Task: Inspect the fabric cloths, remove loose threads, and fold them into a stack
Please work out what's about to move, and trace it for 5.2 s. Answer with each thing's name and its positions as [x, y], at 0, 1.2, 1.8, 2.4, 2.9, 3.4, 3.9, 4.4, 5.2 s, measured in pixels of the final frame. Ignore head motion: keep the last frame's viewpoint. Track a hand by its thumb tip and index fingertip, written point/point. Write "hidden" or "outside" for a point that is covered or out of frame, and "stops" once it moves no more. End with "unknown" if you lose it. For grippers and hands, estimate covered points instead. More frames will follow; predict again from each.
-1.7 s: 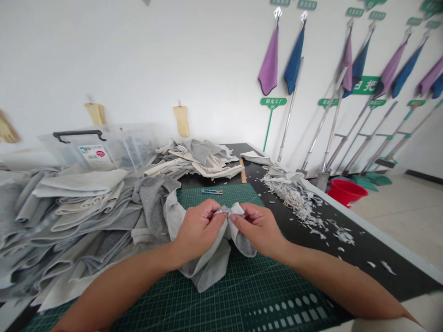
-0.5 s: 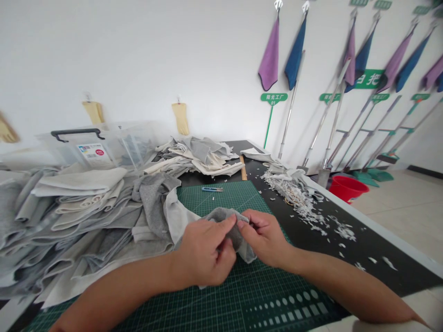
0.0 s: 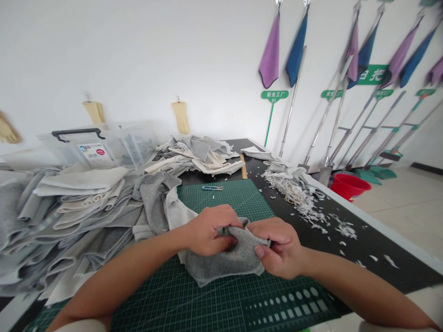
small grey cloth: [228, 257] [250, 197] [240, 169] [245, 237] [245, 221] [243, 217] [241, 216] [239, 215] [235, 207]
left hand: [234, 242]/[242, 236] [210, 176]/[197, 176] [210, 137]/[205, 143] [204, 257]/[195, 255] [221, 205]/[217, 207] [222, 204]/[224, 190] [227, 212]/[218, 198] [229, 205]/[222, 208] [223, 196]/[229, 196]
right hand: [255, 248]/[270, 253] [317, 163]/[310, 170] [298, 134]/[292, 141] [303, 257]/[302, 268] [270, 207]/[276, 216] [267, 205]/[267, 203] [256, 226]/[255, 218] [252, 245]/[247, 226] [251, 246]/[248, 229]

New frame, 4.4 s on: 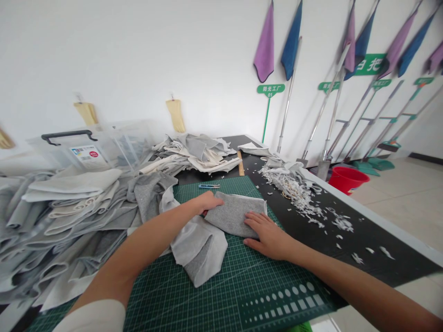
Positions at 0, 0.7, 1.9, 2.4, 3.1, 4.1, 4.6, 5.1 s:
small grey cloth: [234, 213] [229, 205] hidden [65, 178] stops
large grey cloth with white reverse: [187, 235] [187, 235] [187, 235] [187, 235] [181, 228] [179, 219] [202, 203] [196, 162]
left hand: [225, 203]/[218, 206] [217, 195]/[224, 194] unknown
right hand: [247, 242]/[243, 223] [247, 244]/[243, 227] [245, 239]/[242, 227] [245, 240]/[242, 227] [246, 240]/[242, 227] [185, 158]/[181, 136] [209, 120]/[215, 133] [243, 96]/[244, 112]

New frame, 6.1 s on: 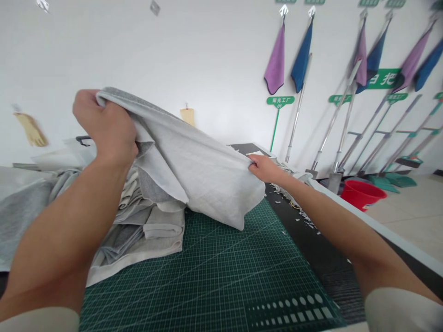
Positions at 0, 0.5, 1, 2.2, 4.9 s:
large grey cloth with white reverse: [194, 169] [210, 191] [220, 208] [219, 212] [215, 173]
left hand: [113, 100]/[112, 95] [172, 144]/[172, 138] [220, 196]/[228, 184] [194, 184]/[192, 185] [117, 145]/[117, 137]
right hand: [253, 165]/[250, 168] [259, 164]/[259, 168] [227, 180]/[229, 187] [258, 174]/[259, 176] [317, 134]/[311, 141]

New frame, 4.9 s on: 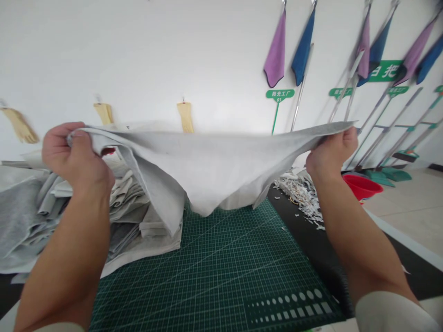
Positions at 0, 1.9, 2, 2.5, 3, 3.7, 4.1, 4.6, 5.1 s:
large grey cloth with white reverse: [211, 171] [219, 209] [219, 208] [223, 222] [224, 209] [221, 221] [225, 206] [223, 229] [224, 231]
left hand: [105, 141]/[105, 132] [172, 179]/[175, 178] [179, 180]/[181, 180] [222, 209]/[226, 190] [218, 232]/[223, 185] [221, 209]/[232, 209] [228, 219]/[234, 204] [237, 257]/[234, 205] [237, 254]/[236, 204]
right hand: [320, 129]/[313, 136] [263, 171]/[263, 176] [256, 174]/[257, 180] [224, 203]/[231, 216] [213, 218]/[230, 222] [227, 218]/[239, 227] [225, 222]/[234, 233] [219, 227]/[232, 231] [228, 222]/[239, 229]

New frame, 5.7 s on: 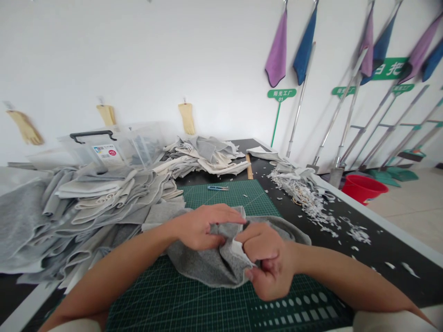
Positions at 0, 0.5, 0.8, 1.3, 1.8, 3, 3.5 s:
large grey cloth with white reverse: [221, 255] [239, 246] [242, 250] [239, 257] [237, 259] [242, 196] [221, 146]
left hand: [223, 244]/[247, 225] [222, 270]/[231, 265] [224, 262]/[240, 259] [228, 250]/[245, 241] [226, 245]/[233, 239] [178, 141]/[173, 139] [144, 74]/[132, 70]
right hand: [249, 272]/[267, 263] [255, 306]/[272, 292] [255, 327]/[277, 306] outside/[278, 314] outside/[278, 315] [312, 143]/[325, 155] [314, 80]/[333, 96]

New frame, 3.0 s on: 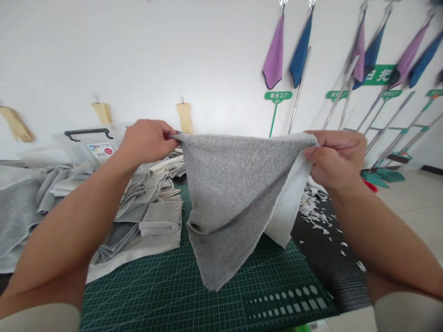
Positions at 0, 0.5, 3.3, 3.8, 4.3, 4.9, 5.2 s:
large grey cloth with white reverse: [239, 194] [219, 145] [232, 175] [237, 263] [236, 252] [235, 247] [235, 246]
left hand: [177, 140]/[172, 139] [146, 75]/[134, 71] [161, 159]/[158, 154] unknown
right hand: [304, 144]/[315, 155] [306, 86]/[322, 101] [302, 142]/[301, 143] [341, 264]/[340, 269] unknown

